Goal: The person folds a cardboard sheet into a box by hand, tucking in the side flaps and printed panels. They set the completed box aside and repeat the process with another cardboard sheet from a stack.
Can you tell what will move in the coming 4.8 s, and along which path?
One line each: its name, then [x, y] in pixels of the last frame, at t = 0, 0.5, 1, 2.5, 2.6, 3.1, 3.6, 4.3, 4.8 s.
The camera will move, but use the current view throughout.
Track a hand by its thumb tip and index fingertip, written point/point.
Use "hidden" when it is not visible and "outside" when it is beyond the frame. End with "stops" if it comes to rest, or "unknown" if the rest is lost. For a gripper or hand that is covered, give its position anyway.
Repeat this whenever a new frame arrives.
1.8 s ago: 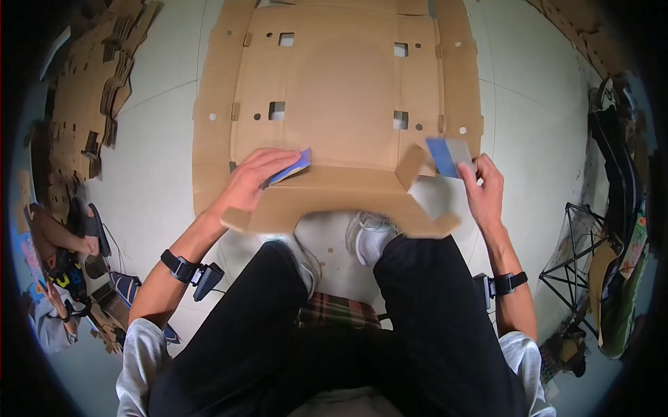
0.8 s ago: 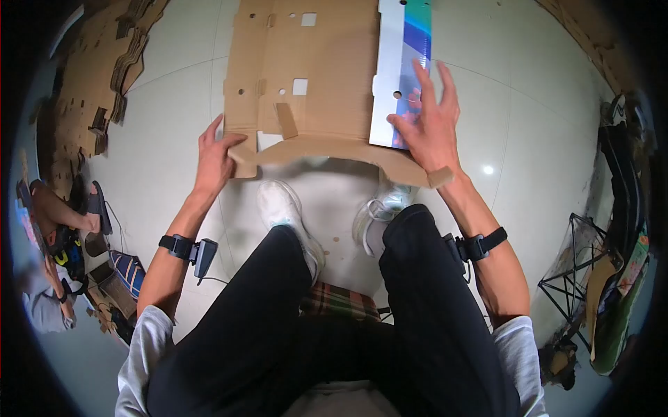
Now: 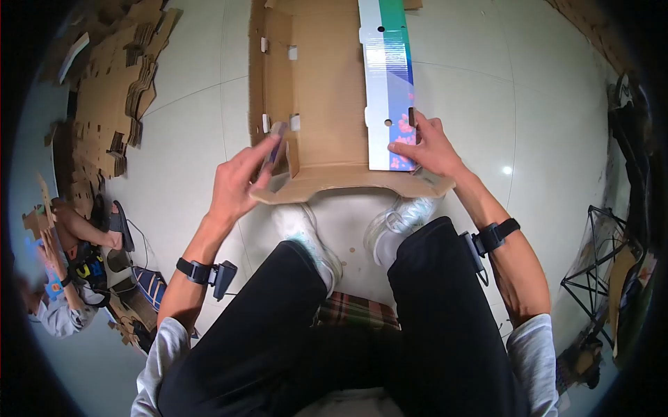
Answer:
printed cardboard fruit box: [332, 99] [338, 113] [331, 108] [321, 97] [317, 98] [308, 104] [308, 107] [360, 122] [362, 121]
left hand: [271, 170]/[273, 137] [342, 194]/[360, 180] [338, 197]/[370, 182] [340, 169]/[358, 139] [339, 171]/[357, 138] [339, 172]/[353, 139] [299, 150]/[272, 127] [282, 139]/[276, 122] [304, 149]/[272, 112]
right hand: [394, 151]/[407, 117] [399, 165]/[417, 120] [399, 167]/[403, 125] [396, 139]/[400, 118] [396, 129]/[399, 113] [390, 118]/[391, 112] [387, 124]/[391, 121] [378, 187]/[377, 191] [376, 188]/[378, 193]

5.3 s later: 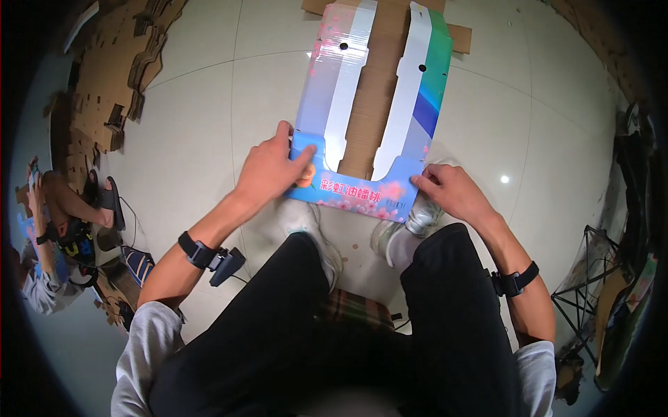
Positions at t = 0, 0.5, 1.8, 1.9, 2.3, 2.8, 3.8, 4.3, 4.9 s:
printed cardboard fruit box: [373, 109] [358, 142] [396, 138] [405, 129] [417, 120] [417, 94] [416, 72] [408, 129] [403, 140]
left hand: [311, 148]/[290, 137] [311, 193]/[289, 201] [399, 57]/[383, 47] [406, 55]/[388, 47] [426, 56]/[406, 47] [252, 11]/[259, 9] [333, 22]/[346, 12] [338, 32]/[356, 25] [328, 39]/[340, 29]
right hand: [415, 176]/[427, 185] [427, 203]/[434, 197] [429, 84]/[443, 57] [434, 77]/[444, 60] [514, 65]/[503, 66] [534, 45]/[496, 34] [482, 37]/[465, 42] [468, 57]/[474, 75] [464, 77]/[470, 94]

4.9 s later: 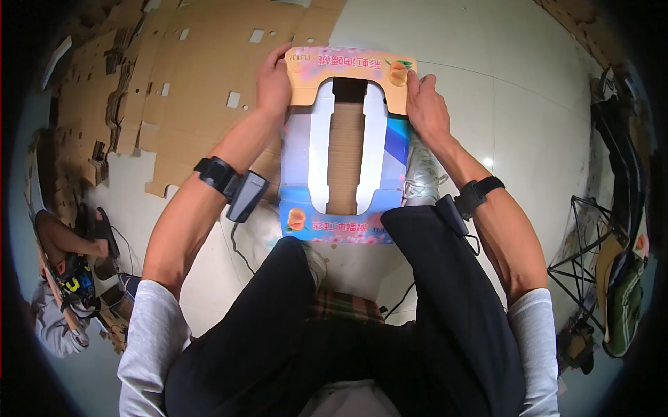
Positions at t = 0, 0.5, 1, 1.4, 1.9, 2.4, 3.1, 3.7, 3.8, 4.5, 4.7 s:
printed cardboard fruit box: [347, 146] [344, 150] [330, 144] [450, 72] [539, 128] [567, 109] stops
printed cardboard fruit box: [214, 83] [214, 83] [214, 83] [213, 87] [218, 77] [276, 66] [338, 83] [325, 75] [324, 74] [318, 75] [314, 74]
left hand: [282, 59]/[292, 48] [302, 65]/[298, 47] [263, 135]/[269, 122] [239, 166]/[232, 154] [240, 155]/[239, 145] [360, 76]/[374, 71] [263, 193]/[261, 191] [273, 198]/[267, 168] [273, 201]/[267, 166] [292, 155]/[281, 121] [285, 154]/[284, 118]
right hand: [411, 75]/[421, 89] [398, 84]/[414, 77] [355, 161]/[368, 147] [483, 81]/[487, 79] [497, 150]/[510, 149] [374, 154]/[365, 134] [460, 214]/[461, 222] [466, 141]/[463, 138] [454, 150]/[454, 140] [407, 130]/[403, 109] [402, 137]/[388, 116]

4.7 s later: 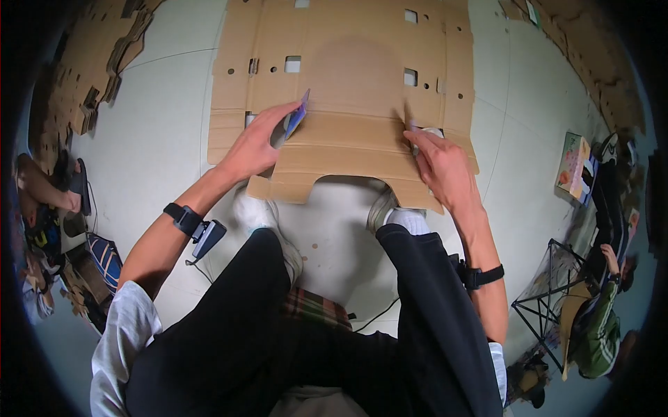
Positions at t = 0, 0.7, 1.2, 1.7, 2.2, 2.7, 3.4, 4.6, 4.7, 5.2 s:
printed cardboard fruit box: [350, 68] [352, 61] [347, 67] [350, 98] [351, 100] [331, 93] [332, 94] [365, 110] stops
left hand: [292, 144]/[300, 105] [291, 124]/[289, 125] [285, 134]/[285, 129] [277, 176]/[279, 172] [270, 159]/[276, 148] [229, 150]/[226, 132] [236, 118]/[218, 99] [291, 180]/[313, 149] [291, 178]/[312, 149] [290, 169]/[309, 146]
right hand: [419, 156]/[410, 131] [480, 155]/[481, 147] [471, 115]/[483, 132] [402, 167]/[403, 169] [413, 165]/[409, 164] [394, 156]/[389, 138] [392, 153]/[399, 117] [401, 129]/[407, 100] [406, 131]/[411, 103] [406, 147]/[410, 119]

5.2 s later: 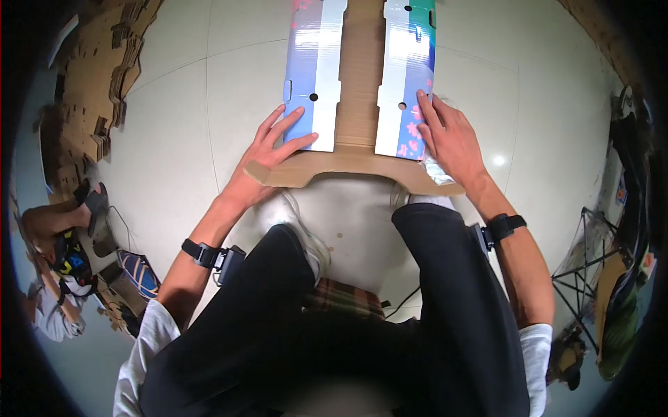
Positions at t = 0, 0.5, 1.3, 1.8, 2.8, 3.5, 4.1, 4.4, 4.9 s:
printed cardboard fruit box: [360, 89] [363, 70] [360, 65] [362, 59] [360, 70] [352, 113] [359, 121] [365, 143] [369, 150]
left hand: [297, 165]/[312, 139] [314, 123]/[302, 116] [295, 105]/[271, 91] [295, 97]/[286, 89] [303, 85]/[298, 80] [282, 129]/[274, 107] [303, 157]/[289, 131] [309, 186]/[299, 171] [363, 53]/[344, 35]
right hand: [418, 124]/[417, 93] [441, 109]/[435, 83] [448, 103]/[445, 88] [437, 94]/[441, 90] [427, 99]/[428, 85] [403, 183]/[410, 185] [405, 68]/[422, 34] [394, 78]/[414, 37] [390, 68]/[409, 58]

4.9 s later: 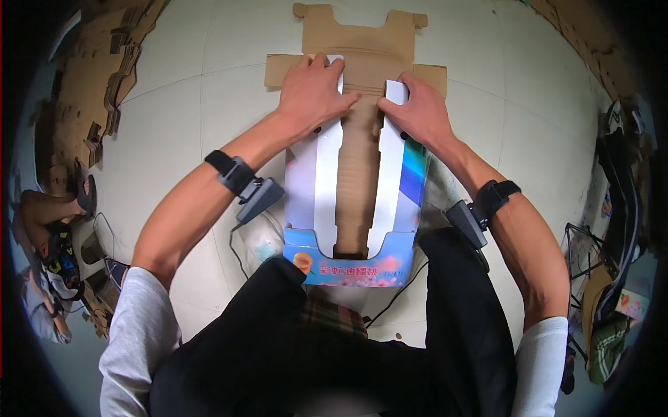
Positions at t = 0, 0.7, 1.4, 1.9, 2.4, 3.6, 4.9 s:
printed cardboard fruit box: [357, 175] [356, 161] [360, 144] [357, 147] [354, 175] stops
left hand: [355, 83]/[339, 65] [271, 67]/[290, 73] [292, 39]/[306, 44] [279, 26]/[301, 23] [299, 83]/[311, 64] [298, 89]/[314, 76] [286, 150]/[281, 141]
right hand: [379, 99]/[398, 89] [416, 70]/[429, 95] [472, 59]/[460, 56] [443, 45]/[428, 41] [429, 86]/[414, 80] [428, 128]/[421, 135] [416, 136]/[420, 135]

